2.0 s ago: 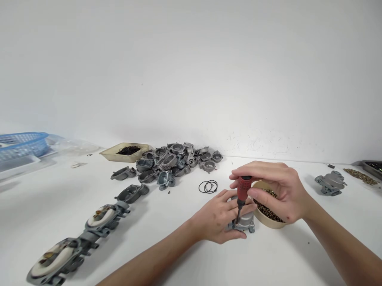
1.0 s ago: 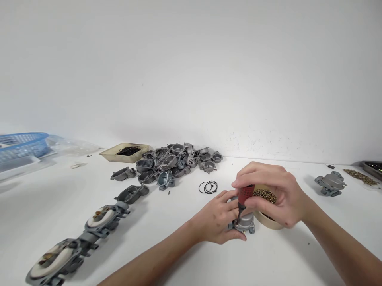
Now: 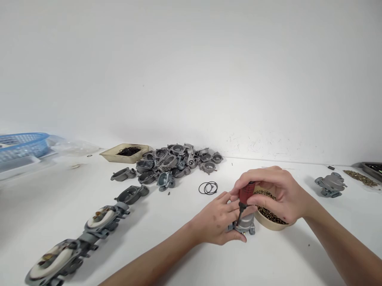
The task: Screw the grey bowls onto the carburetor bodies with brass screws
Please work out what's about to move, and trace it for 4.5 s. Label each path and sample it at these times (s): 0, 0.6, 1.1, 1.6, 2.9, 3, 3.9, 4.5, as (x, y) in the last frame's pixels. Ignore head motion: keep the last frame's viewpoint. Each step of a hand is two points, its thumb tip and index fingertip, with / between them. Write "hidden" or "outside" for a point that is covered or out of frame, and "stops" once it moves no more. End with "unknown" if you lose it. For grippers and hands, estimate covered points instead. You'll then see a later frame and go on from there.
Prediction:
red-handled screwdriver: (244, 202) (244, 200) (243, 200) (241, 204) (274, 186) (278, 174) (274, 194) (278, 195)
carburetor with grey bowl fitted: (243, 221) (243, 221) (244, 221) (243, 221) (243, 222) (243, 222) (243, 217) (247, 231)
left hand: (249, 246)/(258, 207) (250, 245)/(259, 208) (250, 244)/(257, 209) (250, 245)/(252, 214) (252, 248)/(257, 208) (252, 247)/(257, 209) (248, 240)/(245, 198) (255, 241)/(251, 209)
right hand: (248, 197)/(234, 192) (243, 202)/(237, 187) (242, 201)/(232, 183) (246, 200)/(229, 195) (271, 186)/(277, 169) (278, 174)/(290, 163) (280, 198)/(272, 190) (255, 240)/(243, 231)

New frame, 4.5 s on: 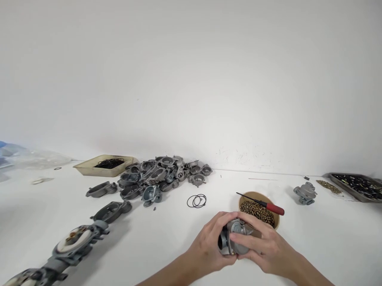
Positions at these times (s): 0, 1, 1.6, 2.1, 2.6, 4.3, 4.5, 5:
carburetor with grey bowl fitted: (235, 238) (332, 193) (322, 193) stops
carburetor body with white float: (78, 242) (78, 242) (78, 242) (78, 242) (78, 242) (80, 244) (89, 242) (175, 218)
carburetor body with white float: (29, 279) hidden hidden hidden hidden outside outside (146, 245)
left hand: (242, 248)/(238, 215) (227, 232)/(234, 233) (225, 233)/(234, 237) (224, 234)/(234, 238) (224, 234)/(234, 238) (91, 238)/(86, 225) (95, 239)/(94, 223) (176, 218)/(178, 201)
right hand: (242, 245)/(231, 238) (324, 188)/(336, 186) (320, 187)/(322, 187) (319, 190)/(320, 186) (321, 187)/(323, 182) (262, 207)/(255, 204) stops

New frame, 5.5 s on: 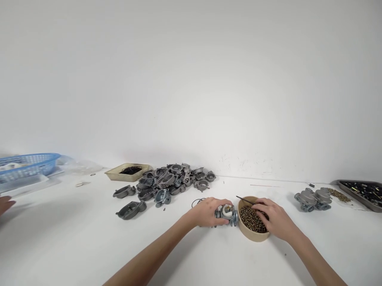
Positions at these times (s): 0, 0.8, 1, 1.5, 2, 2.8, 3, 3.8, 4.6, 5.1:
carburetor body with white float: (227, 213) (221, 217) stops
carburetor body with white float: (212, 218) (202, 218) (202, 218) (202, 218) (202, 218) (202, 218) (202, 218) (206, 215) (204, 212) (204, 210)
blue-grey carburetor bowl: (162, 197) (162, 197) (162, 197) (165, 204) (165, 206) (219, 212) (218, 210) (228, 207) (225, 213) (227, 215)
left hand: (227, 224)/(231, 207) (166, 187)/(157, 193) (169, 193)/(160, 195) (166, 196)/(162, 193) (167, 197)/(164, 194) (219, 204)/(216, 198) (219, 204)/(217, 201) (223, 226)/(224, 198) (210, 222)/(217, 198) (221, 219)/(220, 210)
right hand: (259, 210)/(250, 209) (255, 212)/(251, 209) (255, 213)/(251, 210) (255, 213)/(251, 209) (255, 212)/(251, 209) (228, 228)/(228, 194) (228, 223)/(225, 196) (229, 220)/(229, 196) (233, 226)/(223, 207) (232, 229)/(222, 210)

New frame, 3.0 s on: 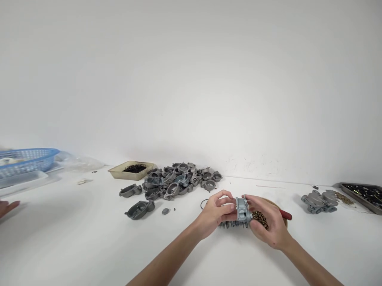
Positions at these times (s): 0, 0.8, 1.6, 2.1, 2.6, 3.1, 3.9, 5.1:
carburetor body with white float: (240, 223) (240, 223) (238, 218) (241, 219) (239, 220) (240, 226) (245, 243) (245, 244)
carburetor body with white float: (224, 223) (223, 214) (217, 211) stops
blue-grey carburetor bowl: (243, 210) (246, 207) (240, 213) (243, 215) (241, 214) (241, 221) (245, 233) (245, 233)
left hand: (239, 204)/(232, 201) (239, 225)/(237, 198) (222, 221)/(228, 197) (234, 219)/(233, 210) (232, 224)/(235, 208) (226, 232)/(234, 215) (228, 240)/(244, 230) (228, 242)/(245, 229)
right hand: (248, 223)/(243, 196) (244, 220)/(242, 197) (246, 226)/(235, 207) (245, 228)/(236, 210) (243, 229)/(234, 210) (243, 237)/(237, 212) (269, 218)/(259, 221) (265, 214)/(262, 221)

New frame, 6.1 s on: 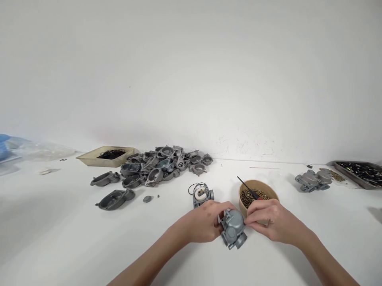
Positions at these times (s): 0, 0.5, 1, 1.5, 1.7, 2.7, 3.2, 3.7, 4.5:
small brass screw: hidden hidden (238, 213) (218, 224) (219, 225) (220, 224) (219, 224) (219, 225) (219, 228)
left hand: (219, 228)/(236, 218) (219, 230)/(235, 216) (222, 233)/(234, 213) (220, 231)/(217, 228) (221, 232)/(219, 228) (224, 235)/(222, 228) (225, 236)/(224, 227) (226, 236)/(226, 226) (222, 233)/(222, 226)
right hand: (248, 220)/(242, 229) (255, 224)/(242, 232) (246, 208)/(242, 220) (225, 219)/(219, 228) (228, 220)/(221, 228) (227, 219)/(220, 224) (225, 222)/(218, 224) (225, 222)/(218, 225) (224, 226)/(215, 226)

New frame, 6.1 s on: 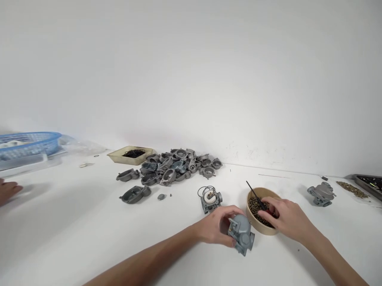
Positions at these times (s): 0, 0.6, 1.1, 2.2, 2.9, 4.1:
red-handled screwdriver: (262, 204) (270, 181) (269, 185) (251, 188) stops
small brass screw: (234, 241) (229, 235) (229, 232) stops
left hand: (240, 257)/(248, 222) (239, 260)/(246, 225) (236, 252)/(242, 221) stops
right hand: (261, 208)/(261, 205) (279, 185)/(280, 178) (278, 172)/(274, 180) (253, 177)/(252, 181) (253, 184)/(239, 184) (248, 188)/(242, 178)

